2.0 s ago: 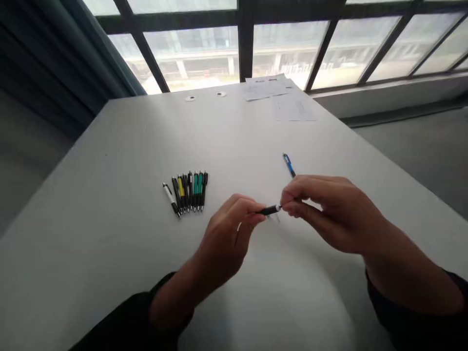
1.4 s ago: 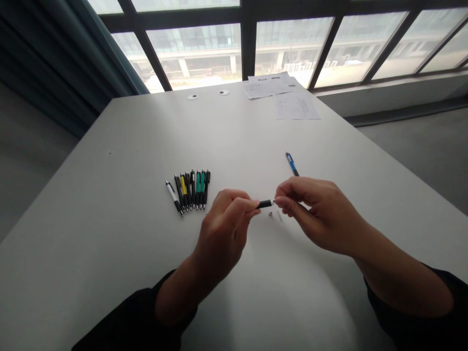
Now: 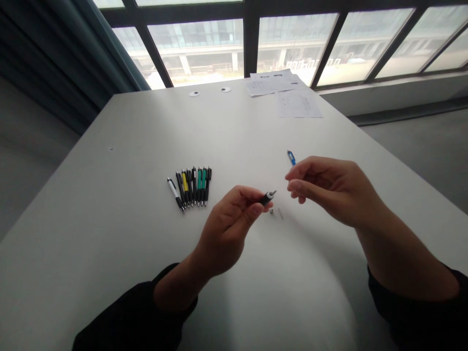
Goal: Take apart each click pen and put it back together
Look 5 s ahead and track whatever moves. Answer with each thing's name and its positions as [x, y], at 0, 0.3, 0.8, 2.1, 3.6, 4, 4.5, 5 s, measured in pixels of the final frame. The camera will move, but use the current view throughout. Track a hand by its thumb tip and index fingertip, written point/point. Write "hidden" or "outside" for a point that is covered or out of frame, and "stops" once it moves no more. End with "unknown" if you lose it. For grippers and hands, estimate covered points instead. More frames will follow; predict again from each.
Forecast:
white click pen with black grip: [265, 200] [255, 196] [261, 205] [276, 218] [269, 215] [267, 215] [264, 211] [266, 211]
silver cone pen tip: [271, 212] [271, 212] [271, 212] [290, 209] [295, 205] [289, 207] [285, 204] hidden
thin ink refill: [274, 192] [260, 183] [264, 183] hidden hidden hidden hidden hidden
left hand: [265, 206]/[264, 203] [257, 200]/[254, 194] [267, 209]/[265, 196] [284, 228]/[283, 216] [278, 223]/[280, 210] [277, 222]/[280, 213] [265, 217]/[275, 207] [254, 212]/[269, 213]
right hand: [287, 190]/[286, 185] [282, 213]/[288, 217] [294, 221]/[299, 224] [291, 215]/[295, 216] [299, 215]/[292, 201] [293, 217]/[288, 210] [285, 212]/[289, 212] [271, 210]/[283, 225]

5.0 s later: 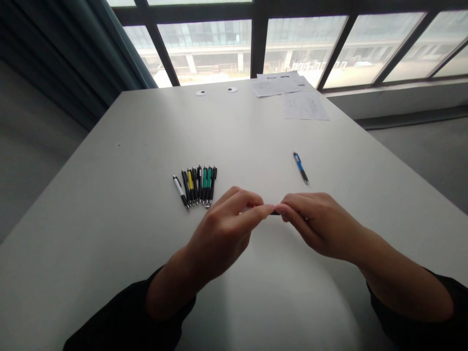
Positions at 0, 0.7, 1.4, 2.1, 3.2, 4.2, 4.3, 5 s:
white click pen with black grip: [273, 212] [250, 205] [236, 190] [236, 187] [248, 193] [292, 165] [293, 165] [296, 165]
left hand: [261, 212]/[276, 214] [257, 213]/[265, 218] [254, 212]/[230, 143] [247, 199]/[231, 140] [257, 194]/[234, 164] [261, 223]/[256, 234] stops
right hand: [278, 211]/[289, 227] [265, 212]/[277, 237] [254, 232]/[252, 259] [253, 239]/[268, 252] [254, 222]/[262, 231] [297, 182]/[302, 190] stops

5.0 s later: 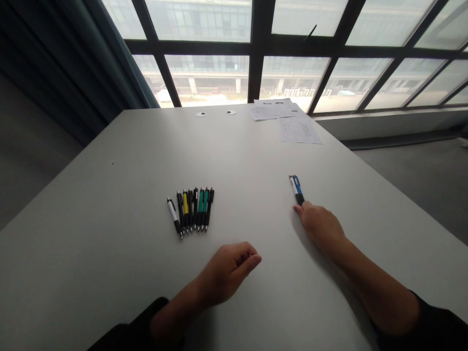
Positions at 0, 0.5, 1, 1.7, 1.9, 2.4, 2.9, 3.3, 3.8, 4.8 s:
black click pen: [210, 209] [210, 209] [209, 207] [231, 224] [246, 233] [252, 232] hidden [225, 249] [228, 249] [226, 254]
silver cone pen tip: hidden hidden hidden hidden hidden hidden [163, 247] [175, 244] [182, 243] [181, 251]
left hand: [261, 256]/[254, 269] [244, 240]/[239, 247] [211, 220]/[206, 218] [221, 227]/[218, 228] [235, 238]/[231, 241] [226, 240]/[222, 231] [170, 247]/[165, 242] [176, 247]/[170, 241] [174, 246]/[178, 255] [169, 248]/[166, 283]
right hand: [297, 206]/[304, 215] [292, 208]/[302, 221] [285, 212]/[298, 223] [280, 216]/[293, 226] [272, 231]/[273, 223] [295, 228]/[289, 225] [314, 235]/[315, 222] [305, 233]/[306, 226] [308, 230]/[304, 238] [305, 228]/[315, 261]

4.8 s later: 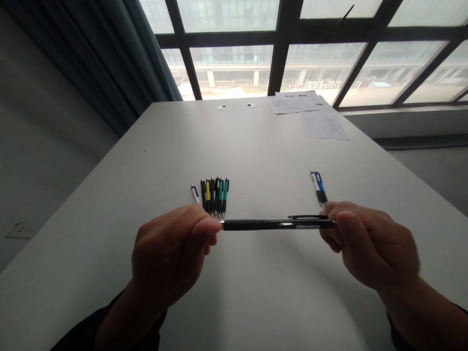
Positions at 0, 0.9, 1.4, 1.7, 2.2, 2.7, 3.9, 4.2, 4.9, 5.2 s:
black click pen: [276, 224] [254, 222] [259, 237] [272, 239] [270, 244] [269, 240] [264, 242] [260, 243] [256, 241] [254, 240]
silver cone pen tip: [220, 225] [206, 209] [247, 208] [284, 234] [282, 236] [280, 238] [278, 242] [280, 238] [293, 226] [293, 225]
left hand: [213, 220]/[209, 249] [197, 201]/[217, 216] [253, 229]/[259, 219] [267, 247]/[285, 251] [270, 254]/[274, 253] [267, 246]/[275, 252] [274, 252]/[273, 246] [264, 246]/[267, 252] [261, 237]/[263, 244] [264, 241]/[262, 241]
right hand: [338, 218]/[346, 250] [302, 237]/[307, 252] [260, 280]/[285, 278] [284, 273]/[295, 264] [277, 243]/[284, 255] [276, 248]/[280, 239] [284, 246]/[278, 244] [286, 245]/[282, 242] [295, 226]/[294, 230] [290, 228]/[289, 221]

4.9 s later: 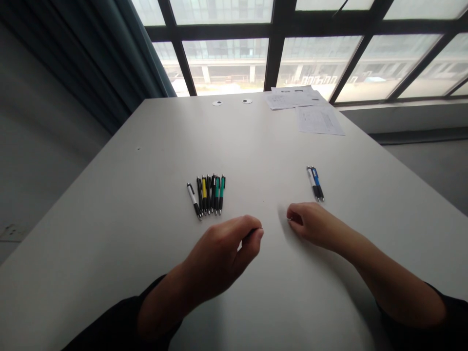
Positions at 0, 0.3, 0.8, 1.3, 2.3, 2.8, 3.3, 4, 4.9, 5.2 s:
black click pen: [252, 237] [250, 236] [260, 242] [254, 239] [254, 238] [254, 239] [256, 243] [256, 244] [254, 245] [258, 245]
small pen spring: hidden hidden hidden [304, 217] [296, 223] stops
thin ink refill: hidden [262, 231] [273, 239] [275, 231] [275, 233] [275, 233] [282, 232] [319, 208] [309, 230] [310, 230]
left hand: [257, 233]/[259, 240] [260, 237]/[259, 237] [267, 248]/[266, 246] [257, 240]/[259, 246] [259, 239]/[260, 245] [257, 240]/[258, 244] [264, 243]/[266, 246] [268, 242]/[269, 242] [263, 225]/[263, 224] [265, 226]/[260, 219]
right hand: [292, 221]/[291, 225] [286, 224]/[285, 216] [284, 243]/[283, 247] [304, 216]/[308, 219] [297, 228]/[305, 238] [297, 229]/[305, 238] [283, 249]/[281, 243] [314, 193]/[319, 201] [300, 221]/[314, 228] [303, 224]/[324, 235]

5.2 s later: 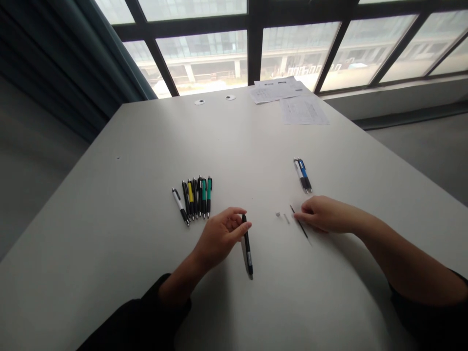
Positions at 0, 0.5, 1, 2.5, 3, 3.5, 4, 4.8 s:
black click pen: [247, 246] [261, 236] [257, 238] [261, 239] [261, 240] [254, 239] [257, 215] [274, 247]
thin ink refill: [300, 223] [300, 223] [300, 224] [301, 224] [301, 223] [299, 221] [302, 216] [323, 224]
left hand: [253, 225]/[249, 218] [267, 216]/[262, 212] [247, 205]/[233, 217] [257, 239]/[261, 225] [244, 214]/[224, 218] [262, 228]/[256, 220] [256, 213]/[267, 210] [275, 252]/[285, 251]
right hand: [292, 217]/[314, 227] [295, 229]/[312, 228] [297, 228]/[314, 226] [296, 220]/[320, 219] [296, 222]/[320, 219] [299, 227]/[311, 230] [309, 226]/[317, 231] [311, 236]/[312, 237]

